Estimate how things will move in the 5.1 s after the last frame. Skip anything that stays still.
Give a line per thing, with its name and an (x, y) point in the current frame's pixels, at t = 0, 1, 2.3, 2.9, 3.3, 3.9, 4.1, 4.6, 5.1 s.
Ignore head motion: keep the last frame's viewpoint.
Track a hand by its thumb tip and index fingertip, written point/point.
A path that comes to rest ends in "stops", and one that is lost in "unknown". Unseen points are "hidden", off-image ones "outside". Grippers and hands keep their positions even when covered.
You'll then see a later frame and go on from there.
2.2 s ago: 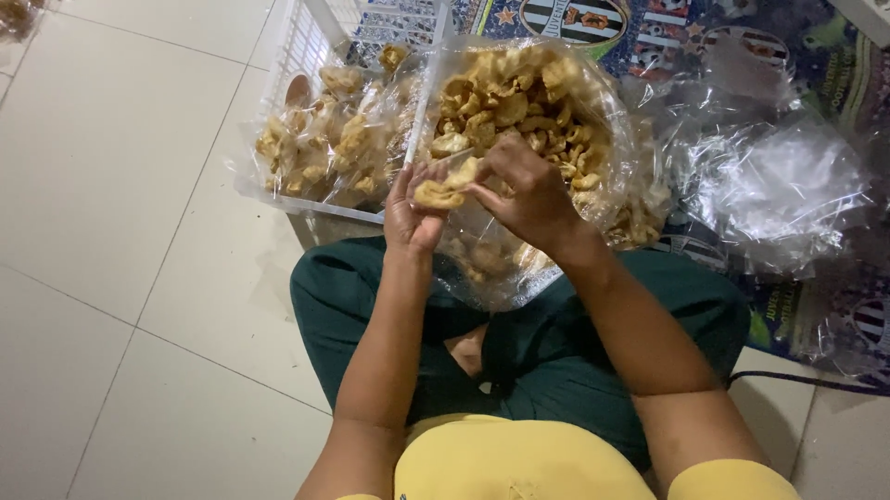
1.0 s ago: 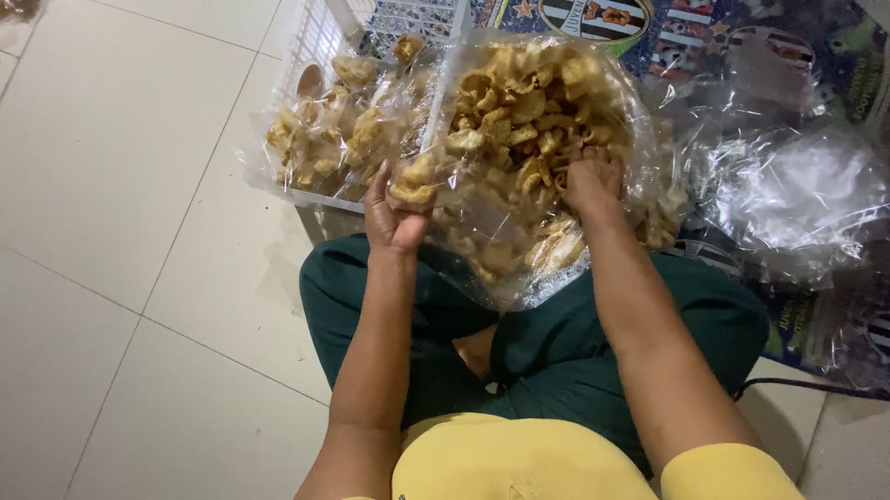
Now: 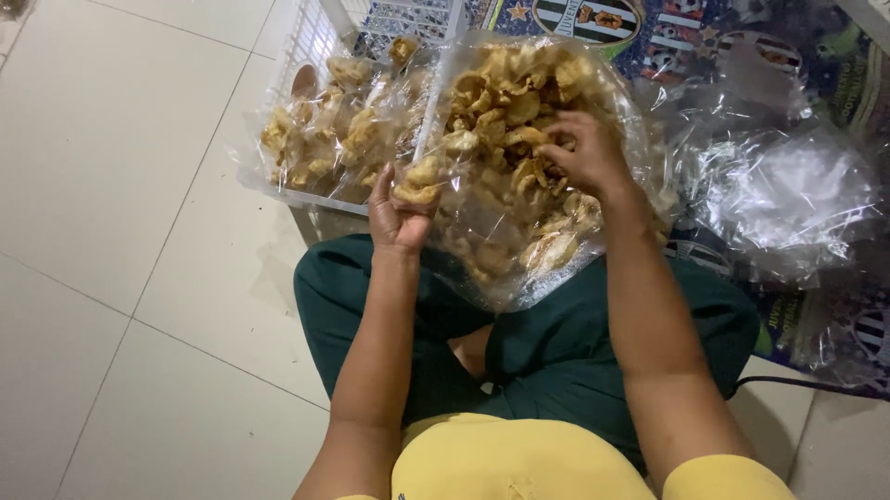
small clear plastic bag of crackers: (421, 181) (455, 167) (435, 166) (465, 169) (482, 189) (436, 167) (343, 28) (391, 71) (385, 78)
curved golden cracker: (527, 136) (473, 154) (455, 154) hidden hidden hidden hidden hidden hidden
left hand: (392, 166)/(412, 165) (427, 167)/(437, 152) (433, 159)/(451, 148) (489, 195)/(431, 142) (474, 193)/(473, 190) (426, 141)/(428, 133) (336, 23)/(335, 20) (370, 107)/(384, 104) (384, 129)/(384, 110)
right hand: (543, 151)/(548, 136) (488, 167)/(496, 162) (459, 200)/(453, 172) (503, 168)/(498, 164) (510, 203)/(501, 183) (514, 178)/(507, 151) (543, 151)/(540, 113) (529, 182)/(533, 173) (494, 175)/(493, 168)

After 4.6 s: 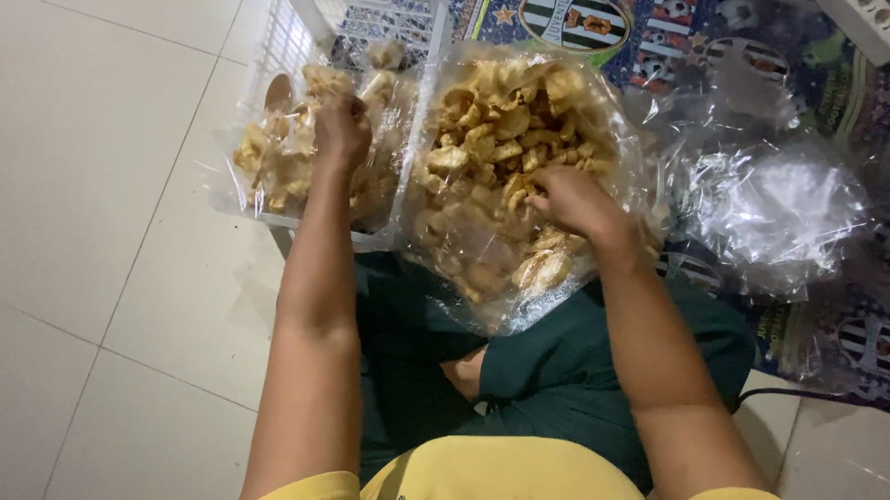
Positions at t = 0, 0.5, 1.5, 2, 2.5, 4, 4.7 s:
small clear plastic bag: hidden (469, 212) (461, 221) (484, 190) (492, 233) (520, 271) (529, 288)
left hand: (356, 123)/(371, 120) (373, 150)/(373, 131) (427, 211)/(420, 215) (443, 216)/(446, 208) (481, 208)/(484, 172) (481, 212)/(489, 233) (488, 220)/(503, 245)
right hand: (528, 206)/(531, 195) (489, 195)/(488, 186) (493, 220)/(495, 212) (542, 172)/(532, 167) (502, 207)/(504, 207) (567, 181)/(490, 206) (496, 233)/(488, 222)

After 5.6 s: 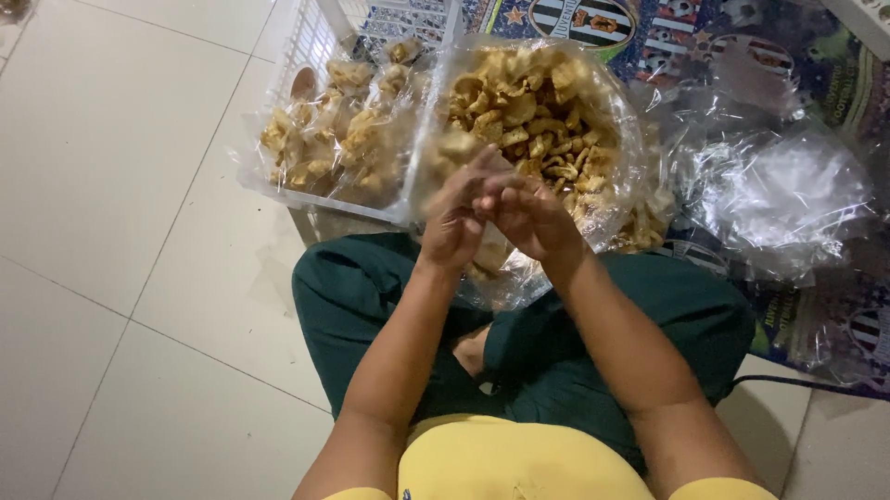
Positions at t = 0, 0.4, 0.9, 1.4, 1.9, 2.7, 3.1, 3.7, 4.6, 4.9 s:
small clear plastic bag: (476, 178) (468, 154) (414, 184) (429, 198) (423, 193) (417, 193) (415, 190) (399, 184) (441, 184) (446, 186)
small bunch of golden crackers: hidden hidden hidden hidden hidden hidden hidden (539, 136) (473, 180) (477, 177)
left hand: (462, 166)/(483, 141) (433, 172)/(460, 150) (388, 171)/(411, 138) (393, 166)/(401, 155) (370, 159)/(375, 150) (373, 157)/(377, 150) (368, 161)/(373, 153) (349, 166)/(362, 163) (406, 171)/(431, 165) (414, 170)/(443, 162)
right hand: (505, 191)/(489, 186) (514, 167)/(503, 168) (476, 215)/(446, 199) (454, 219)/(451, 178) (545, 132)/(542, 123) (515, 178)/(543, 147) (522, 182)/(533, 150) (529, 154)/(535, 132) (479, 182)/(484, 162) (478, 173)/(489, 150)

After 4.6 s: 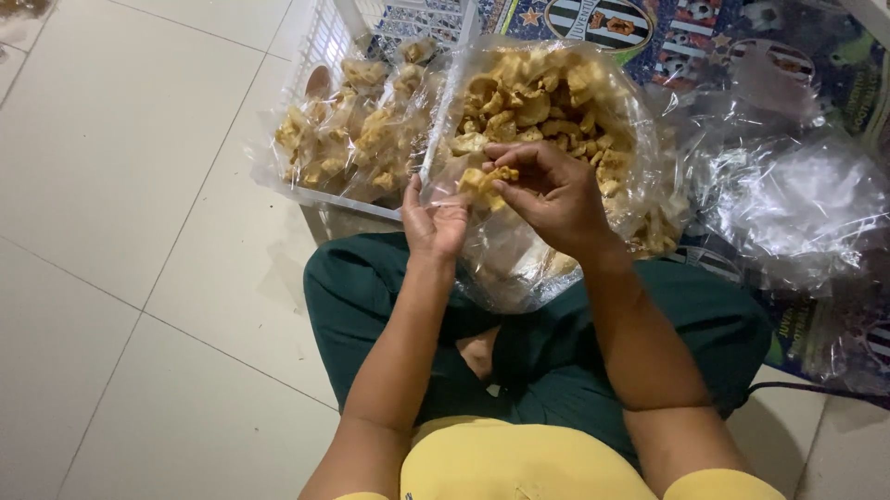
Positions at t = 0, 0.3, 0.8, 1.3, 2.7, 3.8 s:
small clear plastic bag: (452, 185) (457, 186) (451, 186) (444, 194) (428, 185) (417, 178)
small bunch of golden crackers: (487, 182) (491, 179) (481, 177) (465, 195) (423, 185) (413, 179)
left hand: (418, 171)/(442, 165) (426, 170)/(454, 162) (412, 174)/(441, 168) (402, 168)/(417, 168) (405, 180)/(413, 176) (393, 170)/(410, 163)
right hand: (492, 184)/(498, 164) (491, 175)/(503, 153) (496, 168)/(498, 165) (498, 185)/(500, 180) (454, 205)/(443, 206) (549, 150)/(558, 145)

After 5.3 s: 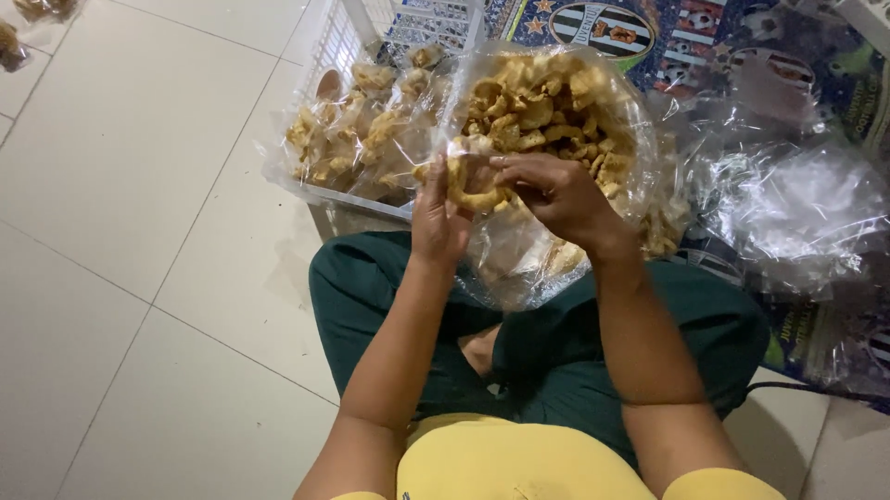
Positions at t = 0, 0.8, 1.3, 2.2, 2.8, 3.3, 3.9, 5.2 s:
small clear plastic bag: (453, 176) (443, 167) (442, 160) (478, 168) (489, 182) (481, 174) (464, 185) (364, 37)
small bunch of golden crackers: (427, 172) (417, 165) (413, 150) hidden hidden hidden hidden hidden
left hand: (439, 162)/(450, 150) (422, 161)/(444, 147) (430, 154)/(447, 139) (448, 185)/(462, 168) (451, 189)/(450, 186) (460, 193)/(426, 161) (457, 196)/(414, 153) (357, 44)/(358, 39)
right hand: (508, 182)/(494, 180) (487, 177)/(490, 149) (484, 179)/(489, 160) (509, 152)/(514, 147) (521, 154)/(529, 155) (514, 155)/(521, 154) (487, 195)/(497, 185) (559, 142)/(546, 128)

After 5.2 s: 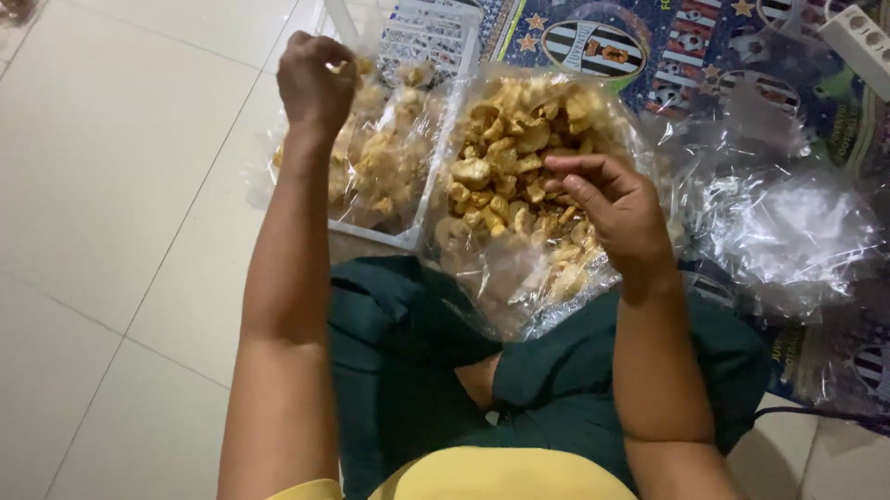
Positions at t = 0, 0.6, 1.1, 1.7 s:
small clear plastic bag: (356, 58) (373, 69) (371, 79) (371, 79)
empty clear plastic bag: hidden hidden (503, 280) (533, 263)
left hand: (348, 64)/(350, 60) (373, 96)/(364, 83) (428, 210)/(429, 201) (368, 223)/(309, 223)
right hand: (569, 181)/(555, 166) (526, 194)/(524, 178) (516, 270)/(516, 238) (557, 248)/(560, 244)

